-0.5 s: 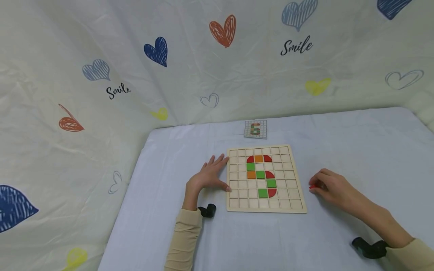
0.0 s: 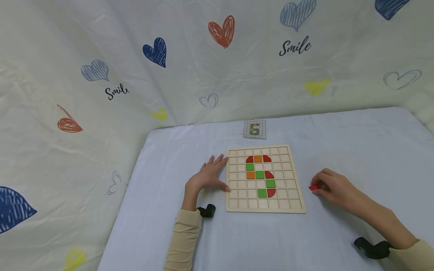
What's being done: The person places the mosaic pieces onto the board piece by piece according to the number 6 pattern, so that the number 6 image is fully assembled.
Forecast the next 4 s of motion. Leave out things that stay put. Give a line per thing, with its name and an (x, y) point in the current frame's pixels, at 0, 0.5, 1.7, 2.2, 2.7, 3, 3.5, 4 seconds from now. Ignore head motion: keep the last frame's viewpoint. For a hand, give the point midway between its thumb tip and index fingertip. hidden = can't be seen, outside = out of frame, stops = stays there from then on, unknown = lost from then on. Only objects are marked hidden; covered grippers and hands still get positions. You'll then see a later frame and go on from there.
red quarter-circle mosaic piece: (314, 187) (312, 184) (259, 186) (252, 194) stops
right hand: (320, 191) (312, 188) (262, 189) (254, 193) (255, 195) (258, 194) (272, 191) (294, 188)

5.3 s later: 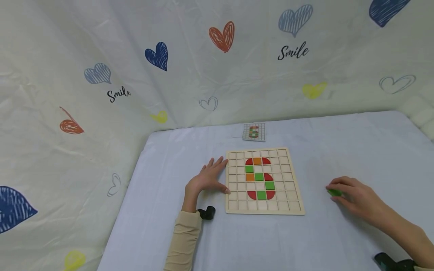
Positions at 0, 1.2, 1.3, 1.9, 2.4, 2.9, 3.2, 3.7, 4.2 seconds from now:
green square mosaic piece: (335, 192) (327, 192) (325, 192) (304, 187) (286, 184) (273, 185) (264, 185) (257, 183) hidden
right hand: (331, 194) (330, 196) (328, 195) (309, 189) (291, 187) (277, 188) (268, 188) (259, 185) unknown

